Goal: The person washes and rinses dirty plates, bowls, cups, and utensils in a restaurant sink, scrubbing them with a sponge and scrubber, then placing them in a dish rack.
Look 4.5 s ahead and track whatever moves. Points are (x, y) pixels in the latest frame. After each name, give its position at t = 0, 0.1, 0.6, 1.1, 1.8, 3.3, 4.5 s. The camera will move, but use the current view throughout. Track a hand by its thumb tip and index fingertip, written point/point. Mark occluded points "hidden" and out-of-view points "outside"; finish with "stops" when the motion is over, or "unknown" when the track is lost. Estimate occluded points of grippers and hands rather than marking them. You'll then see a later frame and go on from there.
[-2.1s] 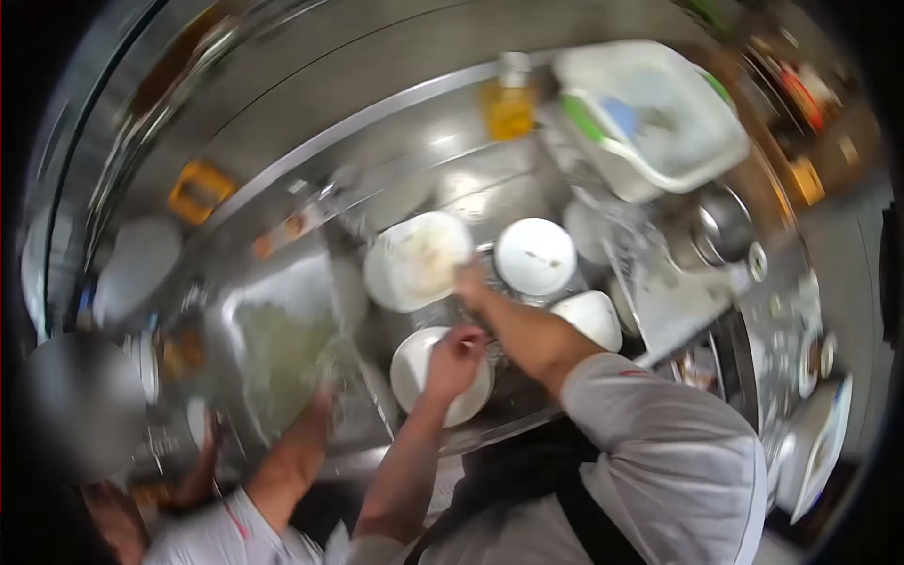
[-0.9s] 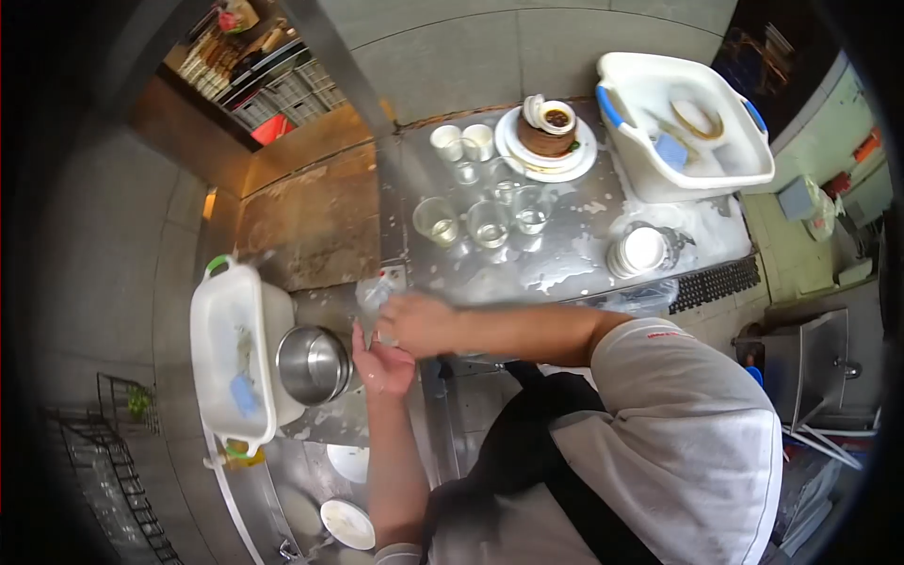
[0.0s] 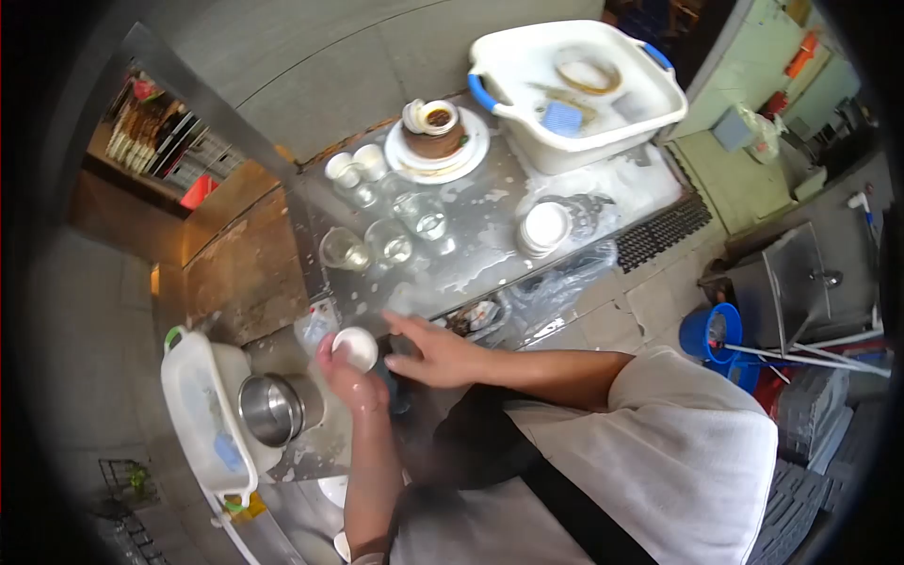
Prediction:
small white cup: (355, 349) (412, 294) (553, 97) hidden hidden hidden hidden
stack of small white sauce dishes: (429, 117) (429, 117) (421, 116) (420, 112) hidden outside outside
left hand: (342, 344)/(330, 331) (403, 297)/(385, 273) (386, 328)/(356, 303) (340, 435)/(329, 429) (368, 470)/(358, 463) outside outside
right hand: (395, 362)/(389, 317) (413, 287)/(408, 263) (434, 122)/(431, 100) (413, 121)/(413, 95) (397, 130)/(406, 95) (363, 530)/(363, 525) outside

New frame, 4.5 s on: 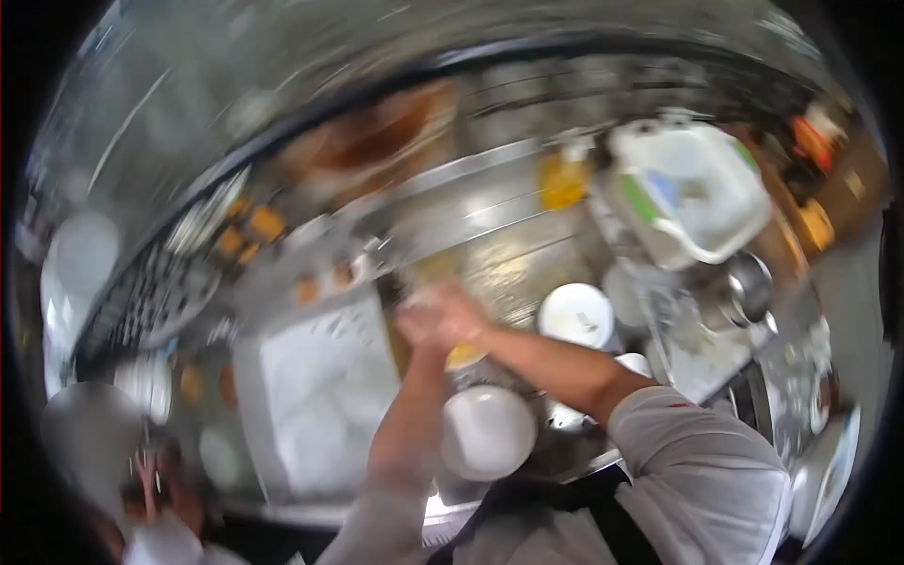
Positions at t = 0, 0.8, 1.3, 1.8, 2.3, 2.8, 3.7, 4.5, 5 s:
stack of small white sauce dishes: (428, 311) (435, 301) (434, 309) (440, 309) (436, 311) (441, 309) (440, 306) (451, 310) (449, 309)
left hand: (412, 302)/(432, 288) (414, 293)/(423, 287) (420, 296)/(433, 290) (423, 289)/(437, 284) (420, 293)/(433, 289) (426, 295)/(437, 291) (420, 283)/(437, 278) (437, 297)/(452, 295) (434, 291)/(450, 289)
right hand: (422, 319)/(421, 293) (441, 300)/(440, 290) (438, 306)/(428, 281) (436, 301)/(436, 280) (444, 299)/(431, 281) (459, 302)/(450, 280) (443, 294)/(430, 278) (460, 299)/(456, 283) (464, 302)/(459, 286)

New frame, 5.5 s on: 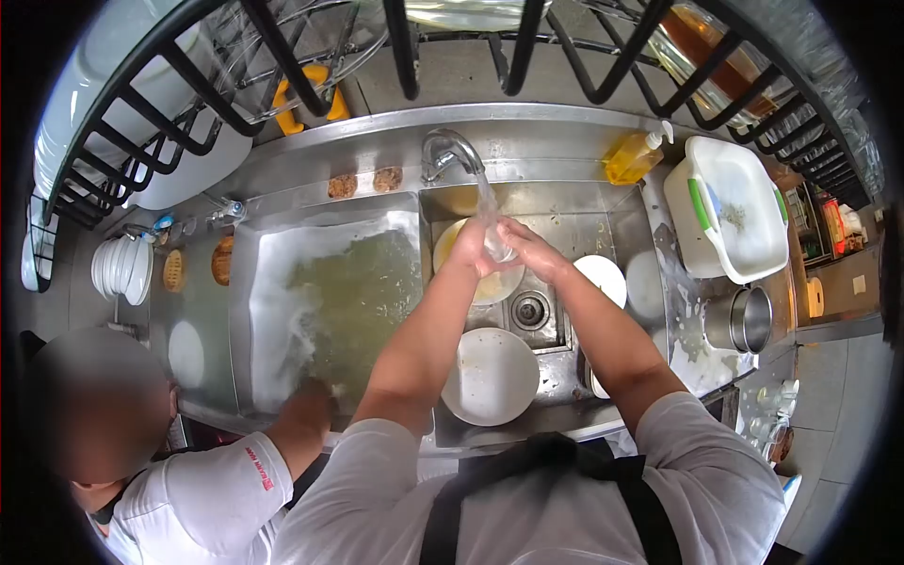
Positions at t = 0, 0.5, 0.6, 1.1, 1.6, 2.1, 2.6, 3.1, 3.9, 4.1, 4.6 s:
stack of small white sauce dishes: (497, 243) (529, 234) (615, 255) (767, 533) (758, 525) hidden hidden hidden hidden hidden hidden
round bamboo steamer: (780, 444) (780, 444) (780, 444) (780, 444) (783, 445) (772, 371) (496, 218) (503, 227) (496, 254) (501, 207) (515, 265)
perforated metal steamer liner: hidden hidden hidden (786, 447) (789, 445) (781, 377) (505, 218) (560, 243) (647, 288) (672, 302) hidden
left hand: (486, 207)/(512, 215) (545, 236)/(571, 223) (594, 252)/(616, 248) (726, 336)/(725, 334) (782, 388)/(780, 387) (770, 378)/(772, 364) (476, 209)/(485, 199) (511, 264)/(512, 237) (486, 237)/(495, 238) (522, 205)/(509, 194) (531, 298)/(509, 275)
right hand: (504, 236)/(500, 225) (535, 240)/(534, 223) (624, 268)/(630, 246) (767, 534)/(772, 533) (777, 459)/(780, 454) (783, 411)/(787, 404) (538, 236)/(536, 229) (533, 224)/(510, 215) (501, 231)/(498, 227) (684, 307)/(676, 290) (770, 507)/(772, 510)

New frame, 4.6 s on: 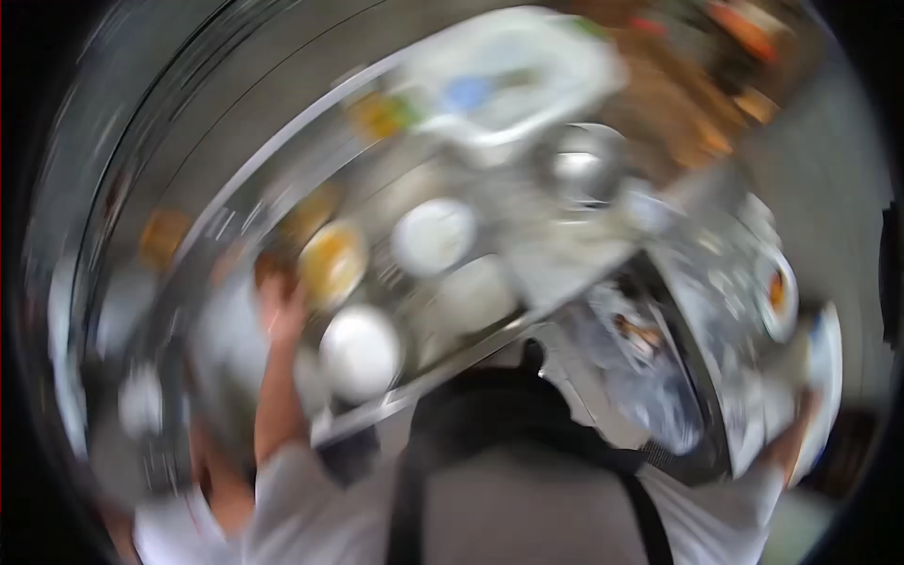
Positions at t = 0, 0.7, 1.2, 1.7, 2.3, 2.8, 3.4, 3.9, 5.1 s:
small white plate with brown sauce: (775, 292) (775, 292) hidden hidden (670, 338) (626, 342) (392, 257) (422, 239) hidden
large white plate with yellow residue: (773, 296) (773, 296) (773, 296) (773, 296) (773, 296) (773, 296) (773, 296) (773, 288) (458, 263)
left hand: (302, 286)/(283, 279) (292, 345)/(282, 341) unknown
right hand: (811, 365)/(816, 366) (690, 277)/(693, 262) unknown

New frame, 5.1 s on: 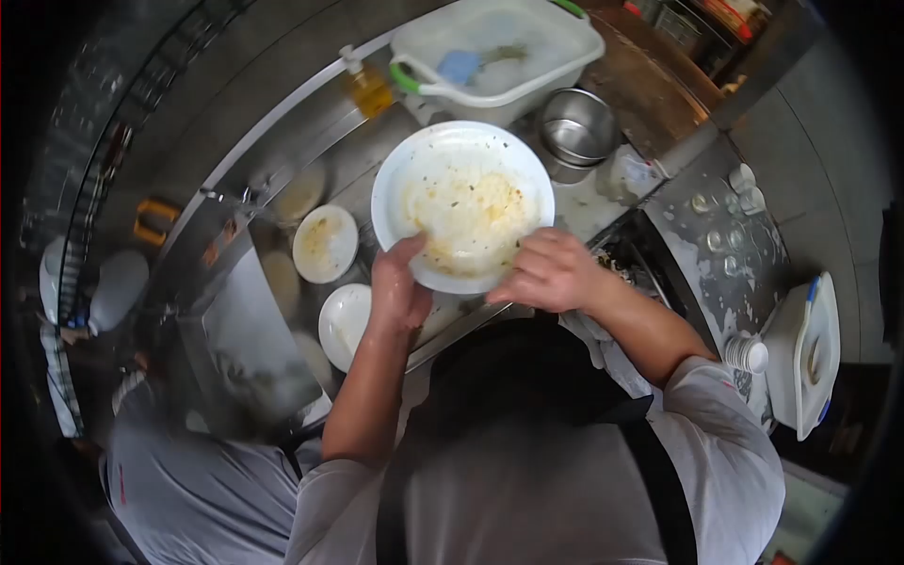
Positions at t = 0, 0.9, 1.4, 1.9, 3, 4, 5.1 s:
large white plate with yellow residue: (463, 206) (383, 268) (327, 234) hidden hidden hidden hidden
large plain white plate: (455, 212) (331, 294) (340, 299) (328, 243) stops
wide stainless steel pot: (578, 127) (578, 127) (578, 127) (578, 126) (326, 228) (311, 196) (527, 199)
small stainless steel pot: (568, 165) (568, 165) (568, 165) (560, 164) (304, 212) hidden (302, 229)
blue sponge: (459, 66) (459, 66) (459, 66) (459, 66) (459, 66) hidden (537, 132)
left hand: (423, 237)/(431, 216) (322, 310)/(331, 307) (324, 324)/(325, 319) (331, 267)/(328, 260) (330, 255)/(281, 226) (261, 191)/(283, 195) (509, 159)/(510, 165)
right hand: (513, 297)/(534, 278) (395, 237)/(400, 228) (352, 223)/(355, 215) (602, 138)/(610, 126) (342, 209)/(338, 205) (436, 75)/(451, 67) (537, 139)/(529, 116)

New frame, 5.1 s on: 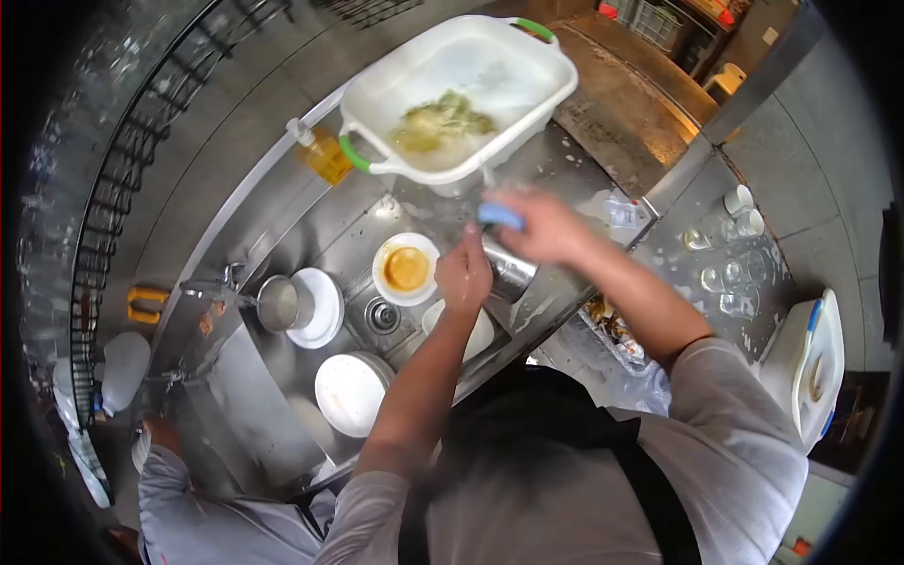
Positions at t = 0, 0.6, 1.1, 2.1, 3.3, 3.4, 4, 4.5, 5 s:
wide stainless steel pot: (501, 271) (508, 273) (495, 265) (504, 258) (496, 268) (485, 268) (496, 239) (500, 254) (503, 254)
blue sponge: (500, 216) (525, 220) (509, 208) (510, 219) hidden hidden hidden (492, 283) hidden
left hand: (475, 241)/(478, 242) (461, 274)/(463, 260) (461, 270)/(456, 277) (456, 240)/(474, 240) (472, 252)/(464, 246) (467, 243)/(457, 236) (460, 229)/(447, 228) (468, 237)/(465, 224) (472, 245)/(472, 222)
right hand: (501, 224)/(490, 196) (521, 208)/(510, 224) (509, 224)/(502, 218) (517, 226)/(519, 208) (512, 308)/(502, 300) (516, 306)/(504, 302) (503, 305)/(492, 293) (495, 298)/(494, 293) (508, 264)/(506, 261)

